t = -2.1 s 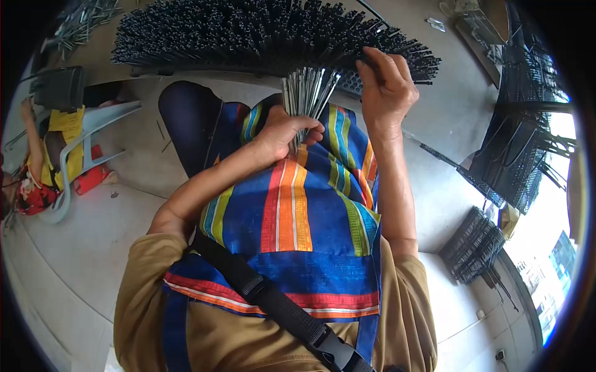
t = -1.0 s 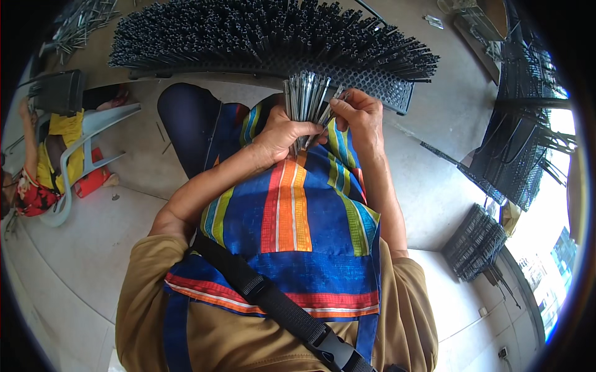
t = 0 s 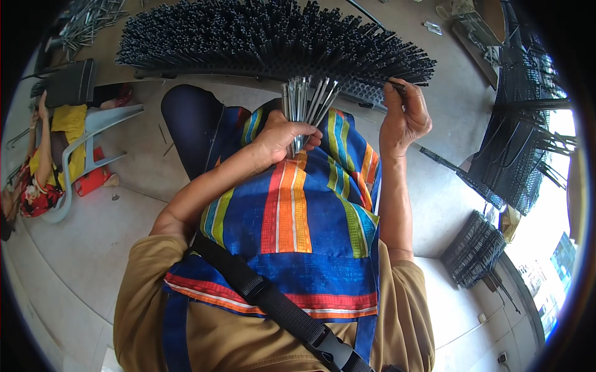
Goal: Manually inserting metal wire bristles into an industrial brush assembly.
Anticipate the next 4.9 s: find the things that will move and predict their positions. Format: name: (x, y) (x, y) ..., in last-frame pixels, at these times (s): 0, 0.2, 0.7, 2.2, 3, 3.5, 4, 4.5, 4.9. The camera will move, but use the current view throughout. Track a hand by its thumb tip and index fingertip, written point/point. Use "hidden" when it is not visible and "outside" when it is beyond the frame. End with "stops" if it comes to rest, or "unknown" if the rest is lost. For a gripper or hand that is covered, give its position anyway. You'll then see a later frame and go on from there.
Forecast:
bundle of silver metal rods: (303, 104) (302, 103) (298, 105) (274, 105) stops
few thin metal rods: (391, 84) (390, 82) (371, 72) hidden hidden hidden hidden hidden hidden
few thin metal rods: hidden hidden hidden (327, 62) (290, 40) hidden hidden hidden hidden
left hand: (313, 129)/(316, 124) (313, 128)/(317, 123) (310, 129)/(314, 121) (293, 125)/(294, 119) (290, 119)/(294, 114) stops
right hand: (387, 86)/(392, 83) (385, 83)/(391, 80) (373, 75)/(381, 68) (316, 64)/(320, 56) (296, 43)/(296, 34) (279, 50)/(277, 27) (295, 34)/(294, 25) (307, 37)/(305, 30) (301, 45)/(299, 28)

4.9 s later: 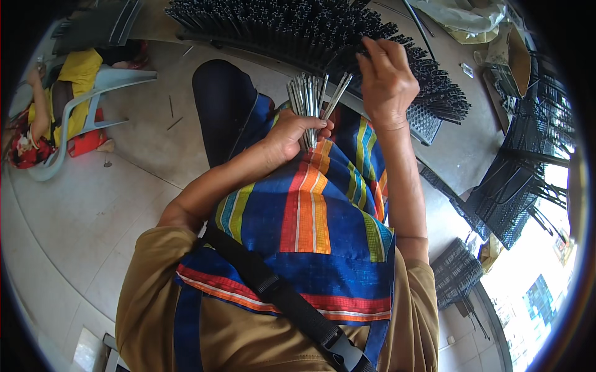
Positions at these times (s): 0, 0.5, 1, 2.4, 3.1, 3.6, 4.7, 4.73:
bundle of silver metal rods: (309, 101) (317, 105) (321, 100) (328, 106) (324, 108) stops
few thin metal rods: hidden (349, 108) (394, 90) (375, 73) hidden hidden hidden hidden
few thin metal rods: hidden hidden hidden hidden (349, 113) (358, 117) (375, 70) (376, 70)
left hand: (323, 123)/(327, 117) (332, 133)/(336, 121) (333, 120)/(338, 114) (339, 129)/(342, 124) (337, 131)/(339, 125) (335, 128)/(338, 121) stops
right hand: (363, 57)/(367, 42) (361, 90)/(365, 92) (407, 88)/(409, 84) (383, 75)/(384, 68) (360, 104)/(362, 100) (370, 104)/(370, 110) (383, 74)/(389, 69) (382, 76)/(388, 71)

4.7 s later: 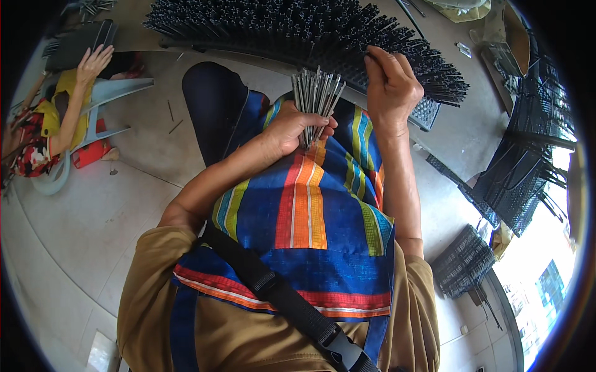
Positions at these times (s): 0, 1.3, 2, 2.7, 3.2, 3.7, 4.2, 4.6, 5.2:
few thin metal rods: hidden hidden hidden (342, 111) (346, 116) (410, 90) (400, 87) (389, 85) hidden
left hand: (326, 121)/(331, 116) (329, 127)/(335, 118) (330, 126)/(334, 114) (335, 134)/(340, 121) (334, 125)/(333, 119) (327, 132)/(334, 124) (329, 128)/(337, 120) (329, 127)/(336, 121) (328, 123)/(335, 118)
right hand: (370, 61)/(376, 56) (397, 79)/(401, 77) (375, 85)/(382, 81) (343, 102)/(346, 105) (351, 103)/(352, 111) (410, 88)/(416, 86) (402, 88)/(407, 84) (390, 88)/(396, 82) (388, 76)/(393, 62)

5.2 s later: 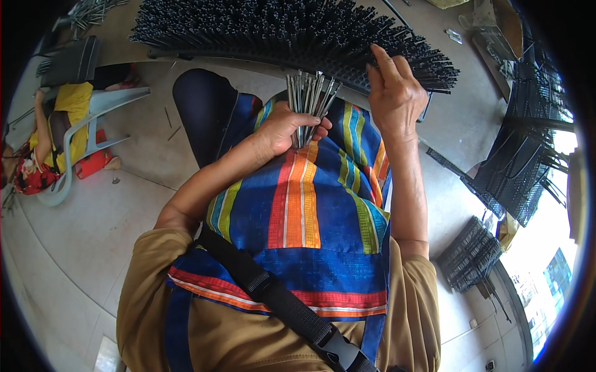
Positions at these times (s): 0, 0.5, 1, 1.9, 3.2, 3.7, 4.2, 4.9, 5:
bundle of silver metal rods: (307, 100) (309, 104) (309, 103) (293, 103) (288, 96) (294, 101) (297, 108) (288, 100) (288, 99)
few thin metal rods: hidden (336, 113) (337, 113) (342, 54) (314, 38) hidden hidden hidden hidden
few thin metal rods: hidden hidden hidden hidden hidden (315, 103) (363, 54) (334, 48) (327, 47)
left hand: (318, 120)/(324, 114) (326, 130)/(326, 121) (324, 128)/(327, 119) (303, 122)/(309, 114) (302, 113)/(306, 105) (311, 117)/(316, 108) (306, 126)/(312, 122) (301, 118)/(306, 112) (302, 118)/(306, 112)
right hand: (372, 67)/(377, 52) (337, 100)/(340, 104) (341, 100)/(343, 105) (336, 56)/(343, 50) (322, 41)/(319, 30) (319, 87)/(321, 86) (366, 53)/(368, 48) (337, 53)/(341, 43) (334, 50)/(336, 41)

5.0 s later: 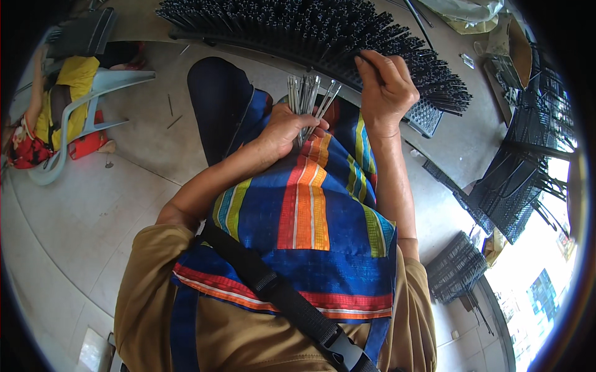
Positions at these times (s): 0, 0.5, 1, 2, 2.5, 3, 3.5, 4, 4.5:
bundle of silver metal rods: (305, 100) (308, 102) (315, 106) (323, 100) (323, 103) (321, 103) (322, 102) (321, 109) (327, 106)
few thin metal rods: hidden (333, 109) (391, 76) (384, 75) (371, 62) hidden hidden hidden hidden
few thin metal rods: hidden hidden hidden hidden hidden hidden (344, 118) (407, 93) (396, 82)
left hand: (317, 121)/(321, 115) (324, 121)/(330, 109) (322, 124)/(330, 115) (333, 119)/(338, 111) (335, 122)/(335, 116) (331, 119)/(335, 113) (335, 122)/(342, 116) (327, 126)/(334, 121) (334, 125)/(340, 118)
right hand: (362, 61)/(367, 52) (344, 92)/(348, 90) (398, 76)/(405, 73) (390, 78)/(395, 74) (375, 66)/(380, 57) (374, 80)/(376, 65) (355, 98)/(354, 98) (409, 94)/(412, 92) (399, 83)/(405, 80)

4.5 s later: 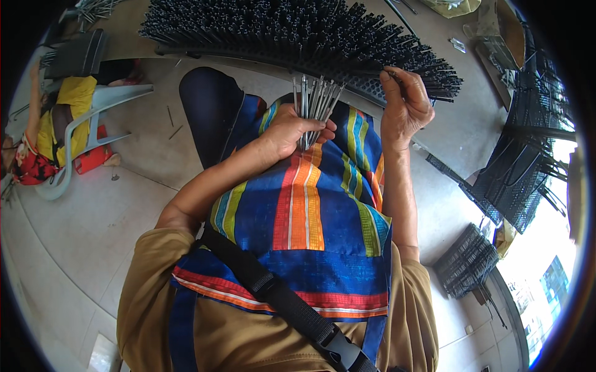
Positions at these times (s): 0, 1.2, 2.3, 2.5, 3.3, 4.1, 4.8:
bundle of silver metal rods: (315, 105) (314, 101) (319, 109) (318, 110) (331, 122) (318, 113) (320, 107)
left hand: (324, 124)/(330, 116) (325, 119)/(331, 112) (328, 129)/(335, 122) (327, 129)/(333, 122) (338, 143)/(344, 139) (324, 126)/(331, 125) (323, 122)/(329, 123)
right hand: (383, 74)/(389, 70) (412, 87)/(417, 86) (399, 80)/(405, 75) (397, 78)/(403, 67) (353, 115)/(355, 113) (408, 95)/(408, 94) (397, 77)/(400, 74)

